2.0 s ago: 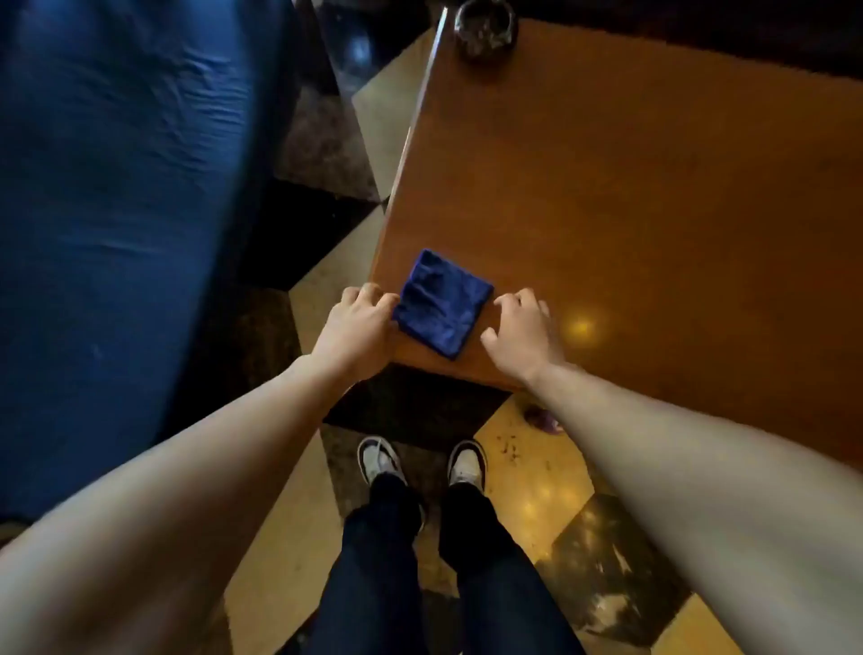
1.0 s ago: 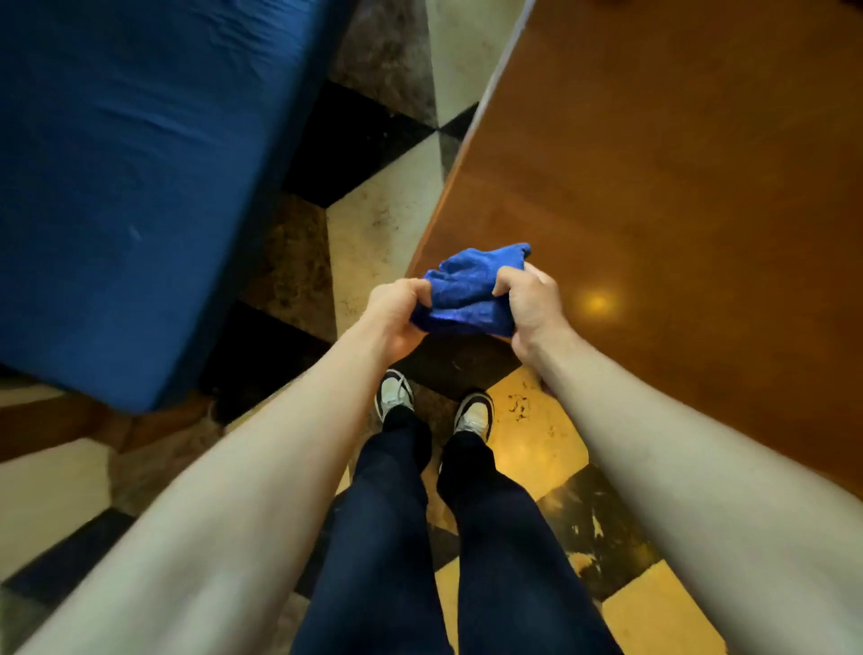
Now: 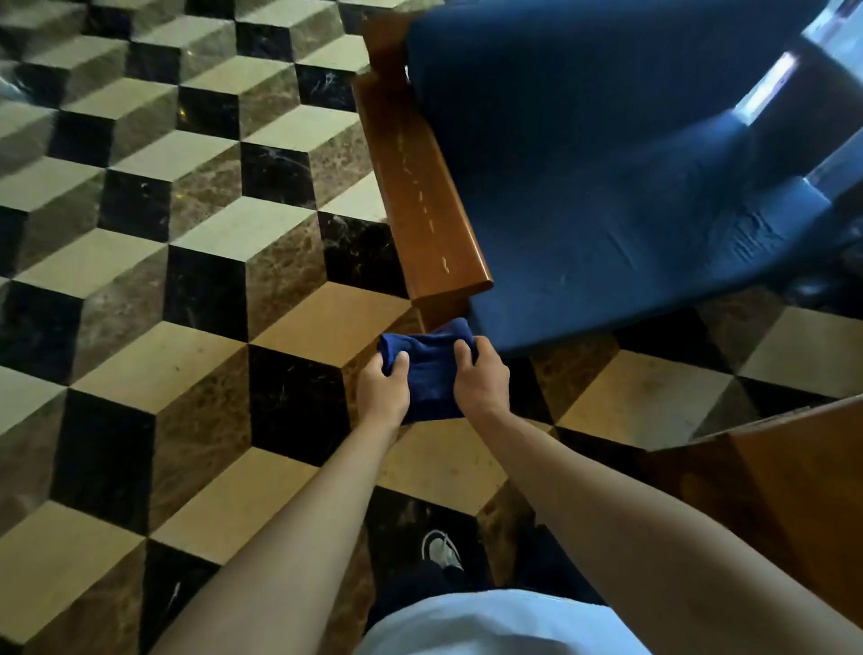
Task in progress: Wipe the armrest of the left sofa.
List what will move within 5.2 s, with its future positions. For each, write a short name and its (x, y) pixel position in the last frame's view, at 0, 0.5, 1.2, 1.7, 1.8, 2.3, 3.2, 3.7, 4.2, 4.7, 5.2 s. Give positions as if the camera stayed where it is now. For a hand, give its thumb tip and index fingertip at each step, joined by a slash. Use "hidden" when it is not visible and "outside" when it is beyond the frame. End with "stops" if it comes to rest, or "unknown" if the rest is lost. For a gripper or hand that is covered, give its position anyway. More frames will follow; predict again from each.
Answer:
blue cloth: (430, 370) (467, 301) (478, 265) (478, 272) (476, 271) (445, 279) (485, 263) (433, 269) (443, 209) (444, 222) (415, 195)
left hand: (401, 351)/(399, 354) (446, 273)/(447, 278) (480, 247)/(483, 233) (483, 234)/(475, 240) (483, 234)/(477, 241) (482, 236)/(477, 243) (482, 234)/(477, 241) (432, 172)/(436, 174) (377, 175)/(379, 189) (383, 198)/(391, 214) (381, 182)/(386, 185)
right hand: (462, 339)/(456, 351) (498, 277)/(496, 292) (499, 274)/(516, 274) (495, 248)/(485, 278) (490, 251)/(491, 272) (437, 277)/(464, 292) (497, 248)/(490, 272) (405, 270)/(439, 260) (431, 195)/(459, 195) (417, 225)/(436, 210) (381, 197)/(418, 177)

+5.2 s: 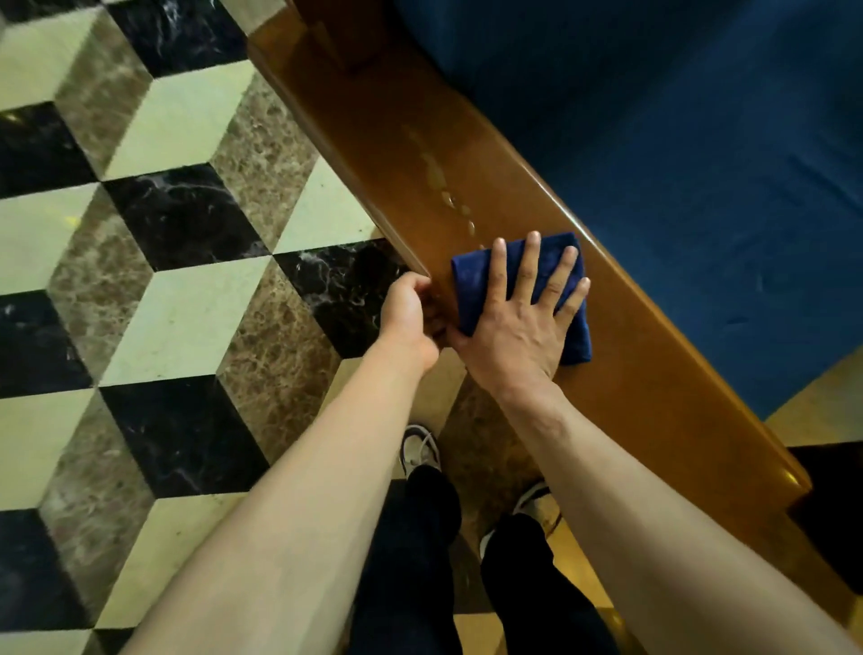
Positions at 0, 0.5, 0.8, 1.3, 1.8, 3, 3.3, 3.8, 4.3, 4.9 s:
blue cloth: (519, 294) (573, 258) (572, 232) (513, 355) (518, 326) (521, 210) (425, 182) (415, 118) (489, 174) (489, 235)
left hand: (433, 285)/(447, 290) (412, 262)/(434, 278) (416, 270)/(437, 283) (409, 276)/(435, 288) (390, 277)/(413, 293) (339, 195)/(370, 210) (319, 162)/(338, 174) (325, 104)/(331, 136) (329, 107)/(335, 133) (358, 128)/(372, 124)
right hand: (447, 320)/(507, 250) (562, 189)/(578, 234) (561, 180)/(559, 223) (505, 390)/(468, 331) (473, 348)/(505, 285) (477, 174)/(530, 154) (375, 189)/(418, 147) (370, 98)/(415, 62) (451, 130)/(498, 125) (438, 214)/(495, 189)

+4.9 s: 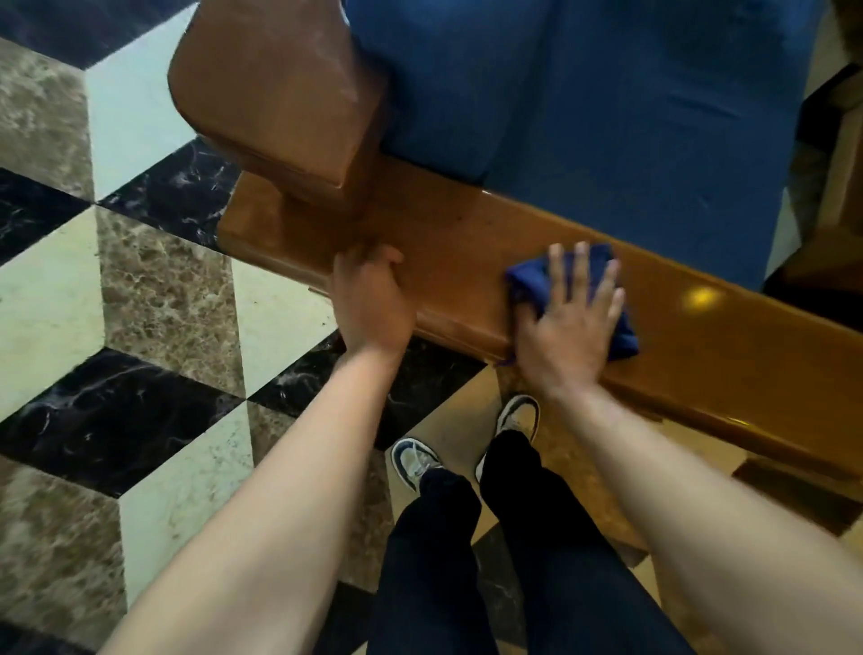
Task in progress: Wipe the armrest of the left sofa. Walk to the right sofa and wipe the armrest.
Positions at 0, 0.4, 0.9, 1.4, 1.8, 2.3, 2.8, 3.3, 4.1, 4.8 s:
blue cloth: (569, 300) (480, 310) (824, 436) (630, 297) (494, 281) (429, 281) (258, 295) outside outside outside
left hand: (394, 268)/(397, 254) (477, 220)/(474, 220) (603, 344)/(609, 315) (485, 317)/(475, 291) (360, 311)/(347, 271) (328, 306)/(329, 265) (214, 311)/(226, 293) outside outside outside
right hand: (506, 303)/(542, 255) (479, 325)/(455, 282) (786, 426)/(829, 402) (577, 280)/(604, 235) (433, 311)/(442, 257) (409, 317)/(362, 272) (228, 277)/(205, 246) outside outside outside

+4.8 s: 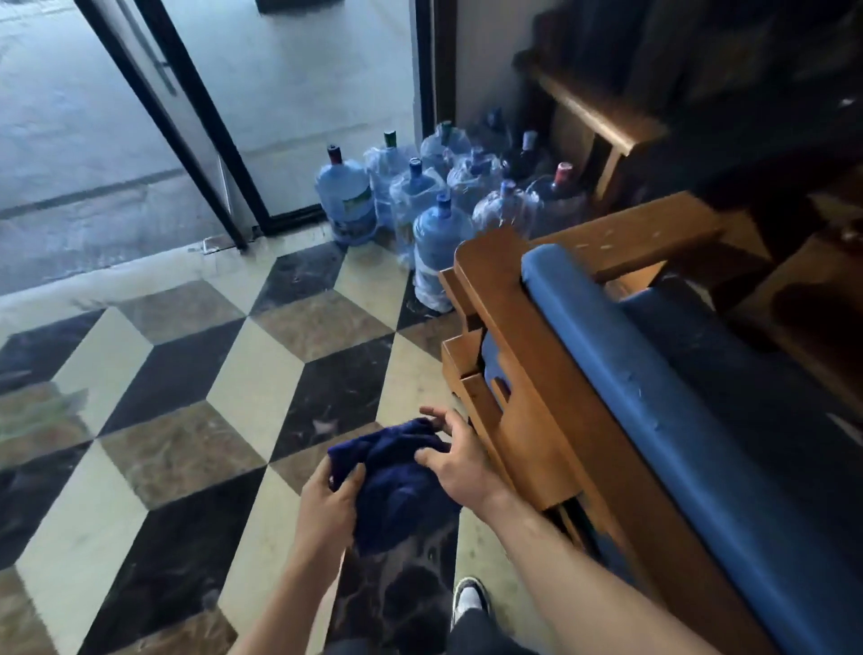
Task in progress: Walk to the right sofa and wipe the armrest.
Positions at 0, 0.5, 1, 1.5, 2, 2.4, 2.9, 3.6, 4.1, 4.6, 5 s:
blue cloth: (392, 483) (362, 287) (420, 219) (497, 223) (503, 241) (502, 271) (511, 274) (563, 274) (572, 280) (594, 269) (612, 276)
left hand: (362, 459)/(364, 441) (345, 289)/(351, 285) (416, 207)/(423, 203) (513, 217)/(509, 220) (511, 229)/(518, 234) (516, 266)/(524, 278) (546, 273)/(552, 279) (620, 289)/(616, 286) (645, 275)/(637, 279) (664, 223)/(655, 228) (630, 223)/(613, 239)
right hand: (415, 444)/(413, 407) (388, 269)/(394, 256) (457, 205)/(463, 204) (496, 224)/(504, 225) (485, 243)/(499, 258) (485, 260)/(487, 280) (518, 267)/(518, 284) (582, 273)/(581, 301) (584, 278)/(580, 300) (622, 263)/(616, 289) (639, 265)/(635, 290)

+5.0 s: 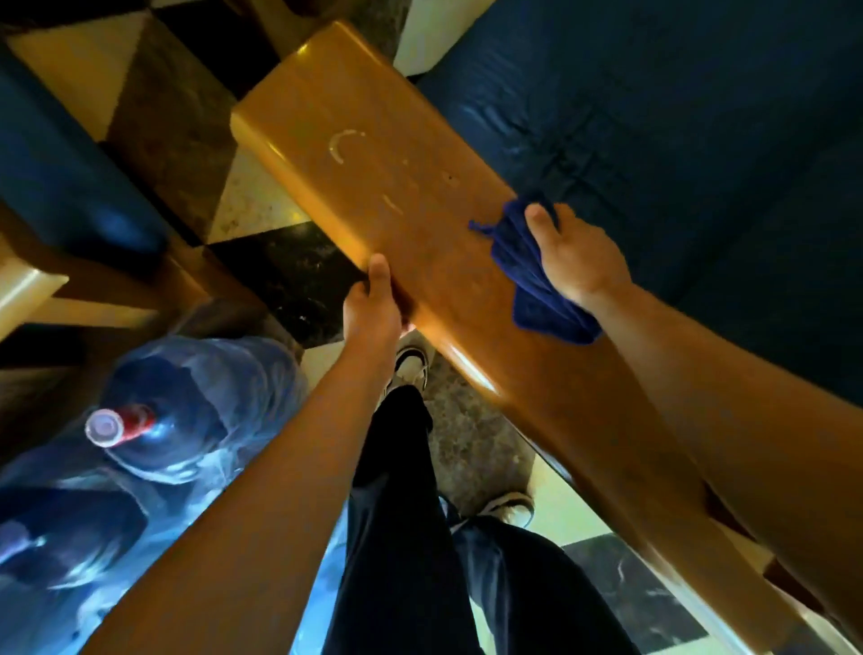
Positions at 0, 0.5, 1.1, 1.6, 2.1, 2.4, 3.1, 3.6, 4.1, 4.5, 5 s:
blue cloth: (537, 270) (458, 221) (389, 112) (325, 133) (391, 245) (367, 237) (638, 490) (643, 593) (572, 357) (451, 167) (338, 131)
left hand: (376, 251)/(390, 281) (258, 173)/(297, 184) (230, 147)/(280, 166) (238, 140)/(292, 152) (242, 118)/(276, 148) (240, 117)/(249, 139) (510, 292)/(509, 229) (590, 429)/(628, 371) (527, 266)/(521, 220) (354, 149)/(319, 116) (252, 132)/(245, 122)
right hand: (533, 219)/(544, 223) (434, 192)/(473, 144) (345, 33)/(373, 61) (299, 164)/(273, 131) (358, 271)/(346, 224) (354, 266)/(323, 201) (590, 508)/(636, 445) (644, 598)/(692, 573) (521, 352)/(567, 304) (436, 149)/(459, 145) (309, 186)/(293, 132)

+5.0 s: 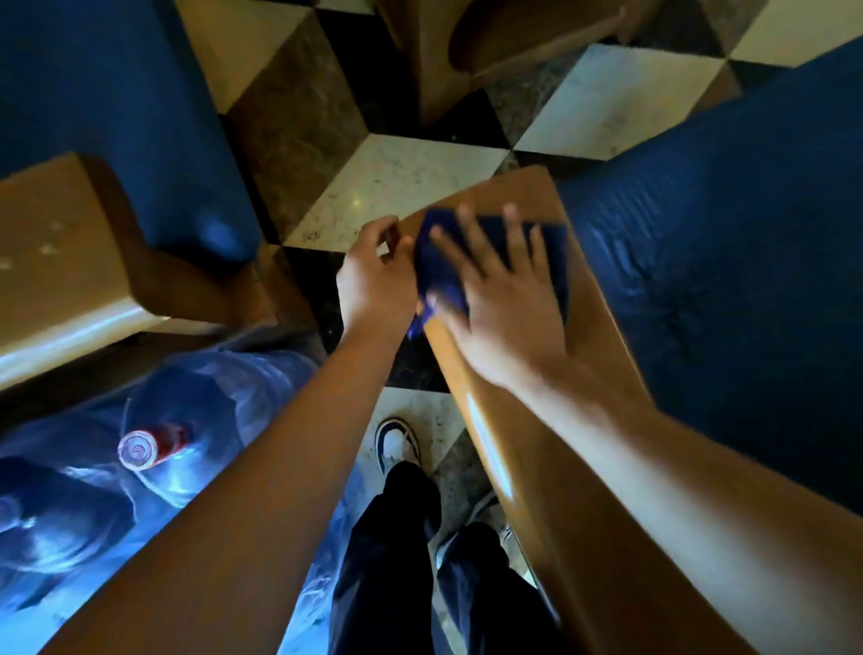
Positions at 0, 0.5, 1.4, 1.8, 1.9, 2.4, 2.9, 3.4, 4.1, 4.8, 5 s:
blue cloth: (488, 267) (443, 279) (68, 303) (37, 255) (32, 232) (16, 175) (98, 213) (26, 230) (91, 312) outside (20, 322)
left hand: (401, 238)/(395, 219) (316, 249)/(347, 283) outside/(63, 291) (22, 275)/(20, 281) (14, 260)/(4, 266) (36, 201)/(36, 221) (152, 261)/(201, 267) (156, 355)/(154, 333) (85, 403)/(105, 357) (63, 395)/(94, 367) (97, 411)/(105, 372)
right hand: (438, 310)/(441, 250) (404, 302)/(404, 250) (8, 265)/(14, 272) outside outside (7, 138)/outside (94, 229)/(81, 188) (32, 244)/outside (113, 303)/(59, 335) (2, 268)/outside (48, 360)/outside

